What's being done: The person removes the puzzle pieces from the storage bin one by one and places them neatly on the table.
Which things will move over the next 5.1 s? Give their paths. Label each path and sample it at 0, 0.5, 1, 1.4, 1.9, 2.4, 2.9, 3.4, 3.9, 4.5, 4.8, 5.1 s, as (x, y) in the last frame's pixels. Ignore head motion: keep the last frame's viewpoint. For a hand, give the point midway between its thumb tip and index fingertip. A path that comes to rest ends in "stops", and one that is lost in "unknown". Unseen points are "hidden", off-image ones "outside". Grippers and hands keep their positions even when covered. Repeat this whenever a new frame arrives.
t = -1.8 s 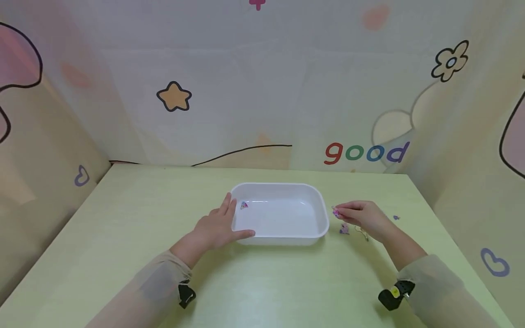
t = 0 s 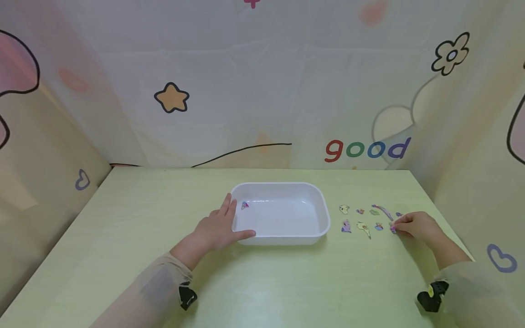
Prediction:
small purple and blue triangular puzzle piece: (244, 205) (244, 205) (244, 205) (244, 205) (244, 205) (244, 205) (248, 210) (254, 214) (260, 212) (275, 203) (285, 202) (293, 202)
right hand: (388, 223) (366, 206) (322, 196) (293, 193) (272, 194) (257, 204) (253, 208) (254, 215) (259, 213) (278, 198) (289, 201) (297, 202)

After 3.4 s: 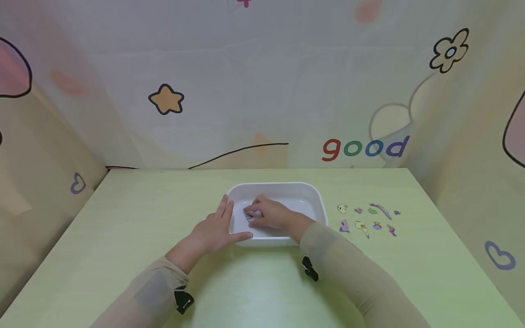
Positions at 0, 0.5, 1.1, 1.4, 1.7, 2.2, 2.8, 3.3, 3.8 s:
small purple and blue triangular puzzle piece: (250, 215) (256, 213) (271, 204) (281, 203) (289, 203) (306, 205) (330, 207) (354, 213) (375, 218)
right hand: (251, 216) (256, 213) (274, 198) (286, 202) (294, 202) (311, 205) (332, 207) (353, 211) (372, 216)

